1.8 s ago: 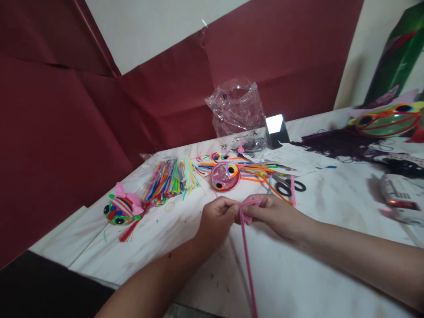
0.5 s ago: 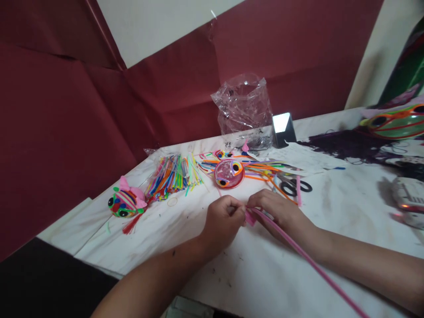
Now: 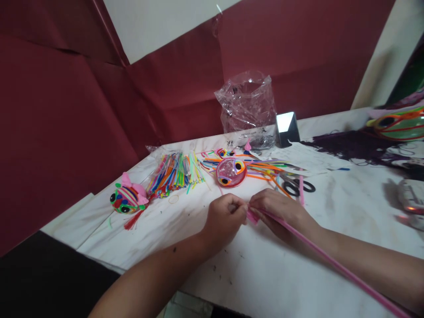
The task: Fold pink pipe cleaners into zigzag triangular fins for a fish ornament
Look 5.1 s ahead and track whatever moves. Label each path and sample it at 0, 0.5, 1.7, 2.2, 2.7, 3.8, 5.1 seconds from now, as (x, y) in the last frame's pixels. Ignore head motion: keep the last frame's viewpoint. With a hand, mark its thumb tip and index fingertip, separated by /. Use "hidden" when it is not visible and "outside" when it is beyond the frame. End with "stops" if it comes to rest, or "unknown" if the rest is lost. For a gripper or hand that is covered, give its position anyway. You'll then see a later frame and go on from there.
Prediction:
pink pipe cleaner with zigzag folds: (253, 216) (249, 216) (245, 204) (246, 209) (246, 208) (246, 205) (244, 204)
left hand: (245, 207)/(246, 212) (246, 205)/(246, 210) (241, 205)/(244, 205) (243, 209)/(244, 200) (244, 209)/(243, 198) (247, 210)/(242, 218) (246, 210)/(246, 216)
right hand: (256, 211)/(253, 222) (258, 218)/(246, 221) (257, 205)/(248, 204) (249, 207)/(251, 214) (247, 209)/(250, 213) (249, 202)/(252, 211) (250, 199)/(247, 205)

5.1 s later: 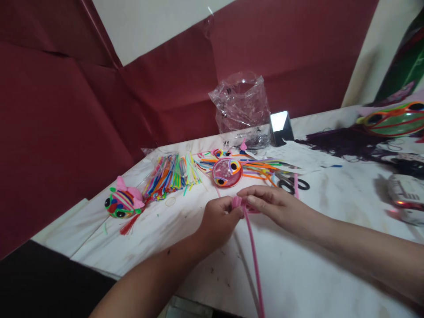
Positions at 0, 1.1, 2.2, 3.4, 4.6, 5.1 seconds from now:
left hand: (242, 210)/(242, 217) (241, 210)/(239, 219) (242, 203)/(245, 200) (238, 200)/(236, 209) (240, 206)/(240, 212) (237, 212)/(237, 217)
right hand: (245, 200)/(242, 206) (253, 210)/(246, 214) (242, 203)/(249, 212) (250, 208)/(250, 214) (252, 208)/(250, 212) (250, 213)/(254, 222)

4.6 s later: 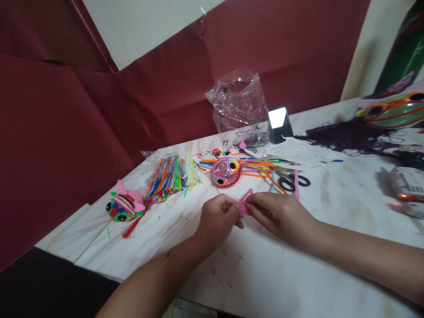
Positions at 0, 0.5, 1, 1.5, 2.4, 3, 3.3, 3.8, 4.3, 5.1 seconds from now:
pink pipe cleaner with zigzag folds: (244, 205) (246, 207) (243, 206) (240, 202) (238, 199) (240, 198) (238, 197) (232, 195) (237, 201) (243, 208)
left hand: (239, 206)/(239, 211) (237, 211)/(237, 217) (242, 205)/(242, 207) (233, 202)/(233, 205) (233, 198)/(232, 203) (245, 209)/(243, 202) (244, 207)/(241, 208) (238, 199)/(237, 204) (242, 211)/(239, 215) (240, 215)/(238, 218)
right hand: (251, 207)/(250, 212) (249, 212)/(254, 221) (251, 213)/(250, 219) (244, 205)/(246, 210) (245, 202)/(254, 211) (250, 202)/(250, 210) (246, 204)/(247, 215) (246, 205)/(242, 213) (251, 205)/(246, 211) (245, 190)/(257, 214)

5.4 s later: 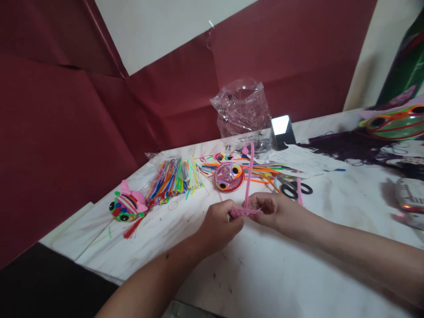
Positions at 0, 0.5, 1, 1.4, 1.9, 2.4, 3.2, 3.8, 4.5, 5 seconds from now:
pink pipe cleaner with zigzag folds: (244, 210) (245, 209) (242, 206) (243, 207) (243, 211) (247, 207) (245, 210) (248, 216) (255, 230) (256, 229)
left hand: (239, 218)/(239, 220) (239, 217)/(237, 221) (243, 216)/(240, 203) (248, 218)/(245, 213) (240, 206)/(239, 210) (243, 207)/(242, 211) (244, 205)/(242, 209) (246, 209)/(240, 218) (255, 227)/(254, 232) (253, 229)/(253, 227)
right hand: (247, 218)/(251, 217) (244, 216)/(254, 222) (243, 215)/(253, 224) (247, 213)/(251, 221) (247, 215)/(252, 224) (248, 211)/(253, 220) (249, 216)/(257, 223) (249, 200)/(251, 220) (244, 213)/(248, 219) (245, 212)/(248, 217)

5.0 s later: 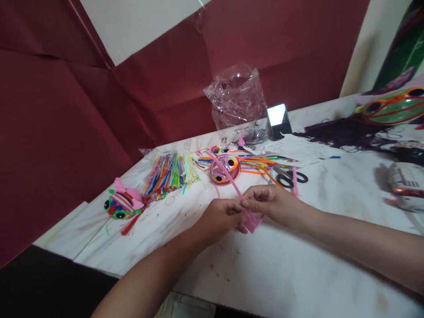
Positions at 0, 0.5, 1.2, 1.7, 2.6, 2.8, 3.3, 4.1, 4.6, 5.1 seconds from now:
pink pipe cleaner with zigzag folds: (251, 220) (250, 220) (246, 217) (240, 209) (236, 204) (238, 203) (239, 204) (239, 204) (238, 211) (238, 201)
left hand: (248, 220)/(248, 218) (247, 216)/(247, 219) (246, 211)/(242, 215) (238, 198)/(237, 206) (232, 198)/(230, 203) (234, 196)/(234, 205) (236, 195)/(235, 205) (241, 200)/(235, 206) (240, 201)/(238, 206) (242, 204)/(239, 203)
right hand: (240, 204)/(244, 209) (239, 205)/(244, 209) (243, 204)/(247, 211) (252, 211)/(241, 212) (240, 207)/(245, 213) (246, 204)/(247, 209) (245, 205)/(248, 209) (241, 207)/(245, 211) (247, 214)/(251, 218) (244, 208)/(249, 211)

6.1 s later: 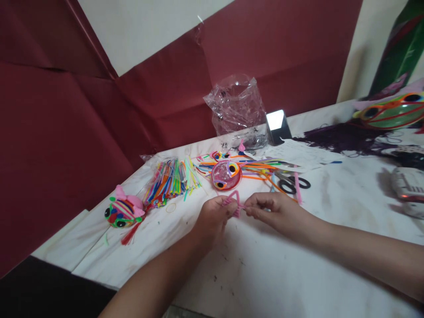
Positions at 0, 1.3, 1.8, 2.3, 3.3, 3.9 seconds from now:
pink pipe cleaner with zigzag folds: (233, 202) (238, 207) (240, 210) (237, 207) (242, 214) (251, 226)
left hand: (237, 204)/(235, 211) (243, 215)/(237, 212) (244, 212)/(242, 213) (234, 202)/(234, 208) (242, 209)/(239, 214) (246, 227)/(247, 234)
right hand: (245, 209)/(245, 216) (247, 215)/(246, 226) (242, 215)/(244, 224) (244, 205)/(247, 216) (245, 202)/(251, 216) (245, 213)/(250, 219)

